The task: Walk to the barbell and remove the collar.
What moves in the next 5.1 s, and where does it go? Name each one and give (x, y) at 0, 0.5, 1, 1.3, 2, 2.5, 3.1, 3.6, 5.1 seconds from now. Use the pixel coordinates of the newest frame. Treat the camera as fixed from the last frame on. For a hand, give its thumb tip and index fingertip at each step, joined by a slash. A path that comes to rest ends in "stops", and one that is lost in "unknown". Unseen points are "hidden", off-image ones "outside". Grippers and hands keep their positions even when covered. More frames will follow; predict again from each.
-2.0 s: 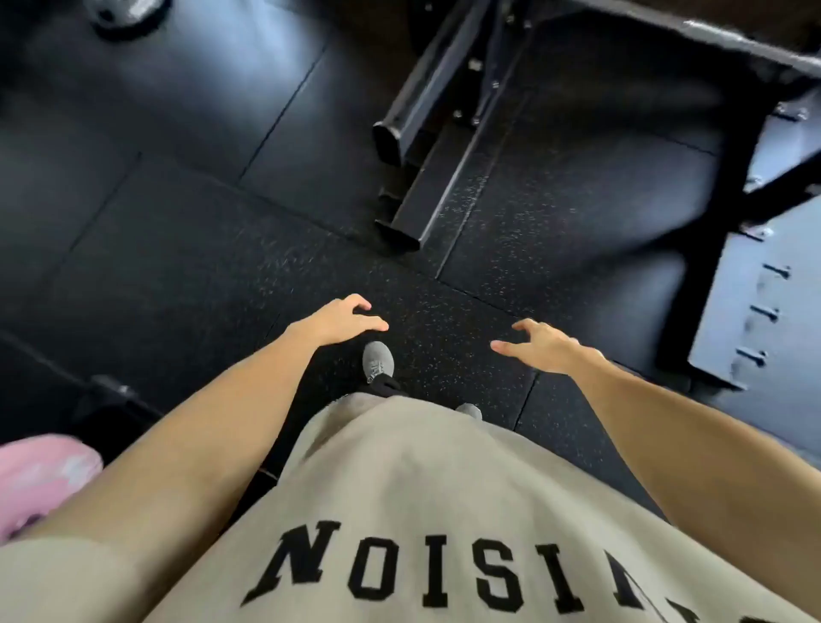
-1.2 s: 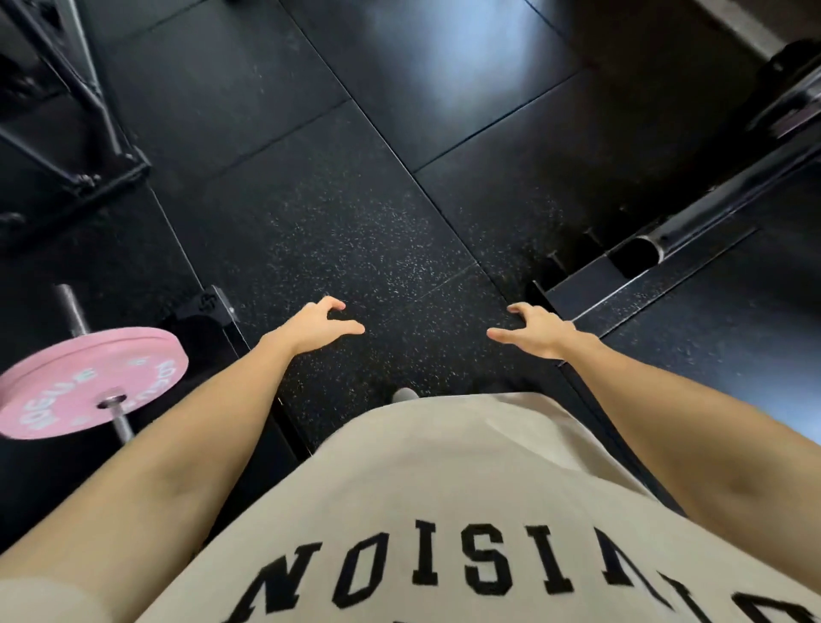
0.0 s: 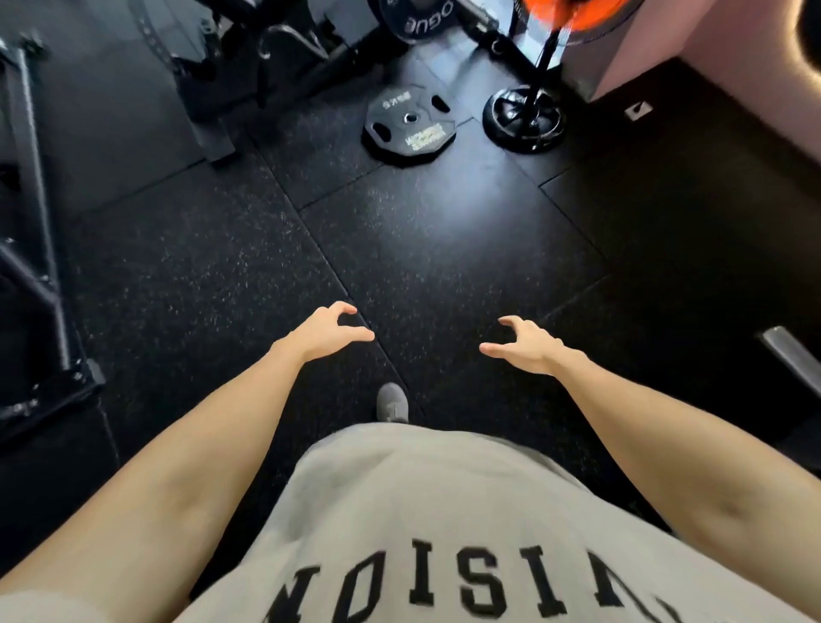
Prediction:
left hand: (371, 336)/(356, 314) (415, 123)/(400, 118) (523, 1)/(512, 8) outside (662, 91)/(690, 117) outside outside outside outside
right hand: (481, 346)/(502, 322) (497, 145)/(515, 143) (578, 39)/(598, 48) (646, 39)/(669, 63) (610, 129)/(605, 175) (792, 174)/(798, 233) outside outside outside

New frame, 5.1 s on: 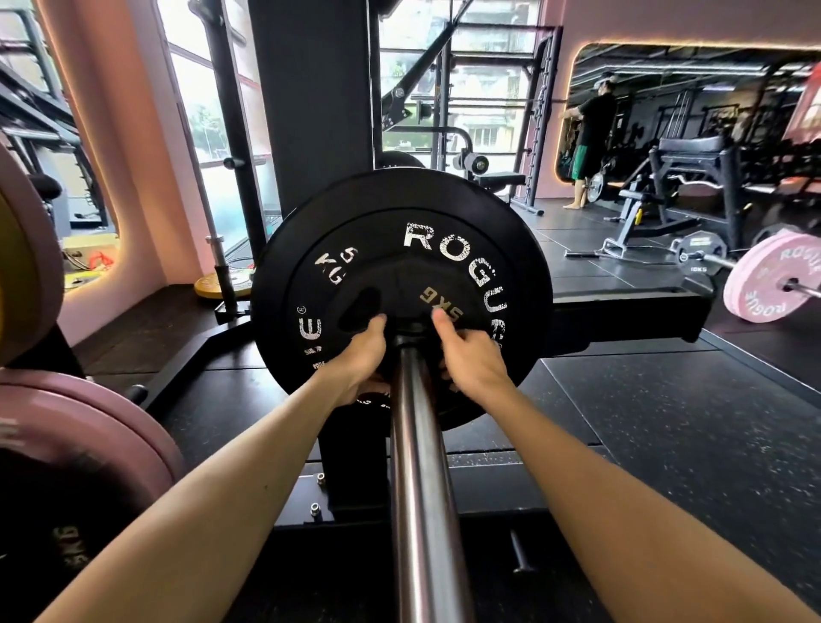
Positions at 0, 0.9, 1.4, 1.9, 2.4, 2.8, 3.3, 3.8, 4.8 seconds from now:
black barbell collar: (409, 344) (410, 346) (419, 392) outside outside (766, 368) (653, 250) (613, 281) (609, 281)
left hand: (388, 311)/(399, 338) (404, 325)/(401, 356) (405, 370)/(406, 399) outside outside outside/(702, 287) (646, 259)/(621, 235) (604, 289)/(587, 274) (609, 333)/(578, 301)
right hand: (427, 308)/(433, 359) (456, 317)/(444, 362) (469, 368)/(460, 428) (569, 618)/outside outside outside (710, 240)/(707, 243) (650, 279)/(648, 279) (678, 337)/(697, 316)

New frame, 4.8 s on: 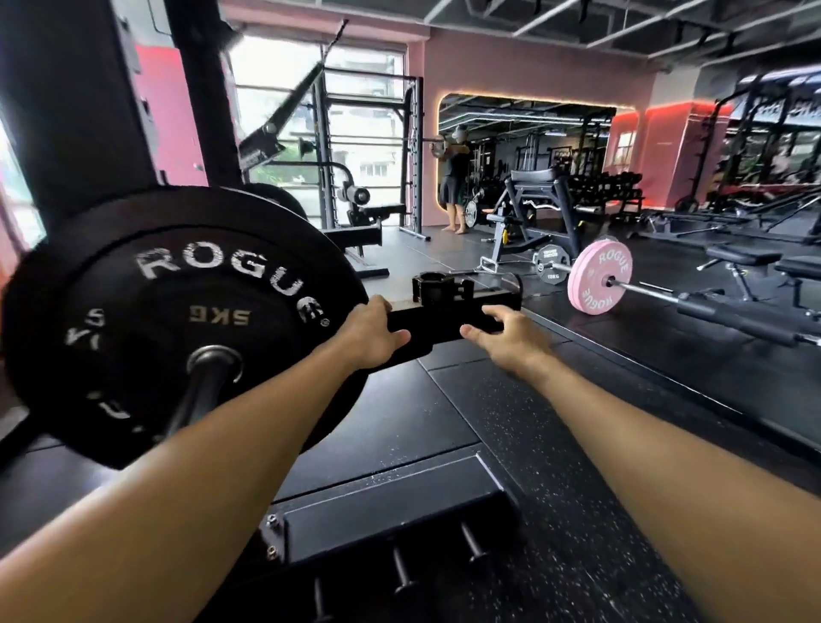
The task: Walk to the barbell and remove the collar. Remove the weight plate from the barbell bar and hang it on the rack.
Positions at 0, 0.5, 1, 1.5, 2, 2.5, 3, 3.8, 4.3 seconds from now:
small black Hammer Strength 5 kg plate: (212, 360) (212, 360) (223, 362) (222, 377) (175, 516) outside outside hidden hidden
left hand: (402, 329)/(380, 305) (125, 339)/(96, 315) (142, 358)/(107, 329) (136, 369)/(116, 332) outside/(7, 490) outside unknown
right hand: (456, 325)/(478, 306) (256, 340)/(296, 300) (282, 355)/(317, 323) (287, 359)/(305, 325) (303, 474)/(301, 440) outside (206, 279)/(202, 240) unknown

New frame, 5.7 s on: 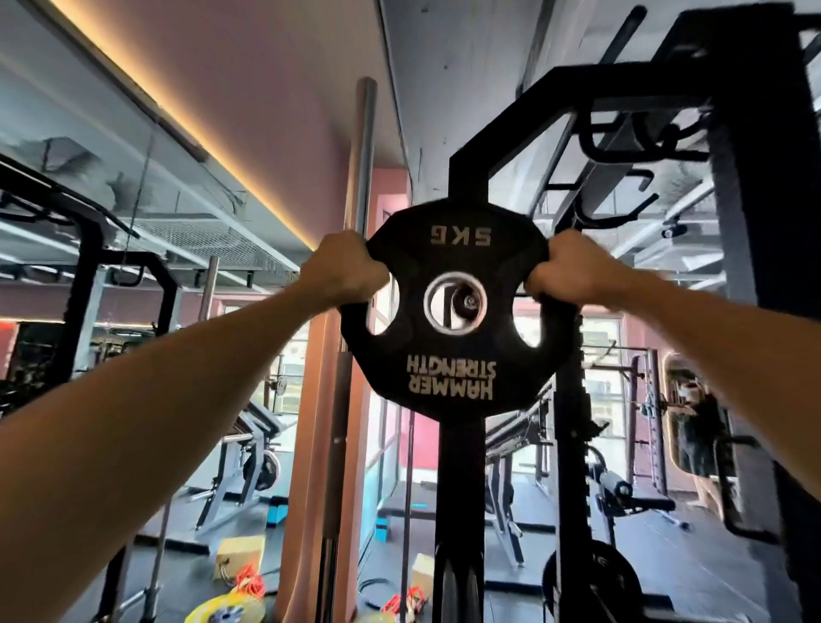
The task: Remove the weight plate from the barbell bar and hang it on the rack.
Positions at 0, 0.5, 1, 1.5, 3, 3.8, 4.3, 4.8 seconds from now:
small black Hammer Strength 5 kg plate: (455, 306) (470, 305) (465, 328) (466, 333) (468, 323) stops
left hand: (371, 276)/(363, 277) (395, 282)/(383, 282) (410, 305)/(406, 309) (415, 324)/(396, 319) outside unknown
right hand: (534, 289)/(542, 289) (545, 296)/(545, 297) (524, 319)/(526, 321) (508, 326)/(526, 335) outside unknown

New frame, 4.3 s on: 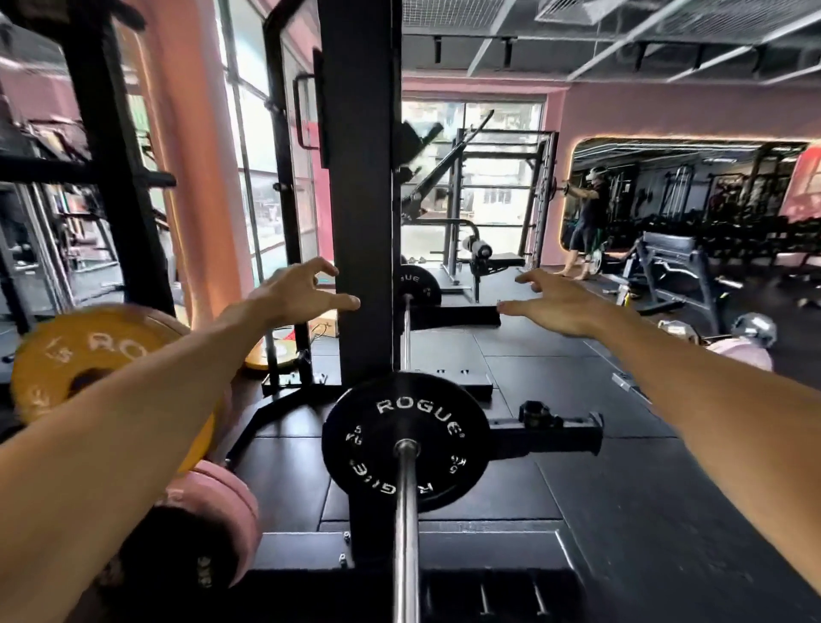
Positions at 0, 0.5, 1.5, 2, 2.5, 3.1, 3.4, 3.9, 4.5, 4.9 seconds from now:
large black Rogue 5 kg bumper plate: (407, 443) (407, 443) (407, 455) (406, 524) outside (422, 508) (390, 287) outside outside outside
left hand: (359, 303)/(338, 279) (373, 406)/(351, 379) (374, 438)/(347, 408) (363, 511)/(330, 466) (353, 610)/(316, 548) (350, 470)/(297, 376) (236, 128)/(169, 20) outside outside outside
right hand: (492, 306)/(511, 283) (461, 413)/(482, 387) (438, 433)/(463, 405) (447, 511)/(483, 458) (465, 617)/(507, 545) (508, 477)/(554, 379) (527, 136)/(591, 90) outside outside outside

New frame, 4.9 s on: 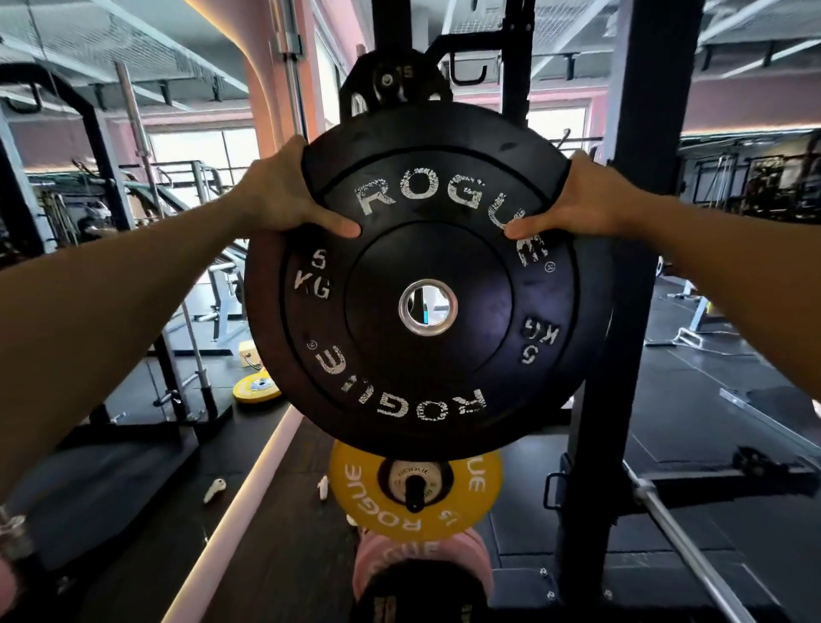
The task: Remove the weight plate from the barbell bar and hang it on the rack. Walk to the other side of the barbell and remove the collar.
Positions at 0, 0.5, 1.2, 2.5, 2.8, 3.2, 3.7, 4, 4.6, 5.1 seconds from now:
large black Rogue 5 kg bumper plate: (428, 290) (400, 292) (405, 273) (395, 324) hidden hidden hidden hidden hidden hidden
left hand: (362, 229)/(318, 164) (346, 248)/(314, 202) (364, 251)/(337, 218) (397, 502)/(392, 482) outside outside outside outside outside outside
right hand: (498, 238)/(517, 198) (453, 243)/(482, 209) (446, 245)/(472, 215) (493, 497)/(525, 495) outside outside unknown

